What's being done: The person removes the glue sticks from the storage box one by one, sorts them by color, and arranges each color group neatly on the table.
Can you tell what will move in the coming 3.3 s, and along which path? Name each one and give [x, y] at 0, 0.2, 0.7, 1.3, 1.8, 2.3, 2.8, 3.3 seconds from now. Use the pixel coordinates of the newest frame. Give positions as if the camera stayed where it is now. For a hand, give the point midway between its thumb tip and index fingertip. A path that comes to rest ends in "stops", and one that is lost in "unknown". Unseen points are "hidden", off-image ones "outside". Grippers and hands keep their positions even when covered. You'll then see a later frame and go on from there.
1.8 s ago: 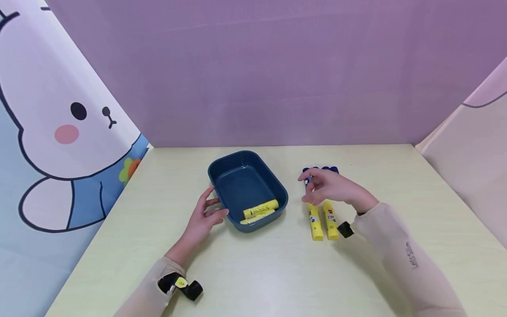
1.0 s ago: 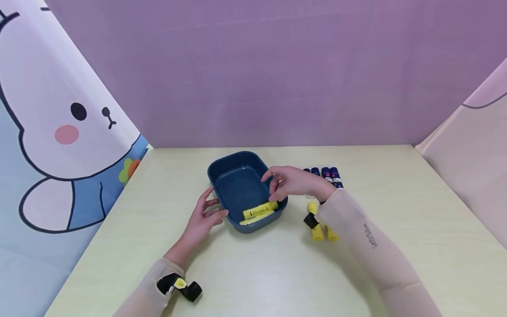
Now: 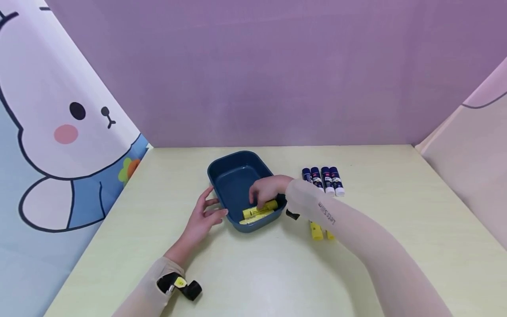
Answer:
yellow glue stick: [260, 210] [260, 210] [253, 207] [257, 193] [258, 192] [268, 188] [278, 184] [288, 181]
right hand: [253, 208] [255, 210] [252, 206] [252, 185] [258, 181] [269, 178] [277, 167] [287, 169]

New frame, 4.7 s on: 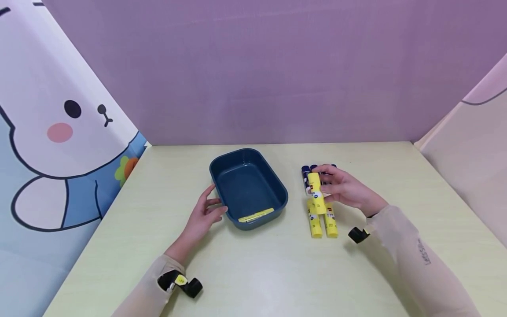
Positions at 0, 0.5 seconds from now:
yellow glue stick: [317, 193] [327, 196]
right hand: [315, 181] [328, 184]

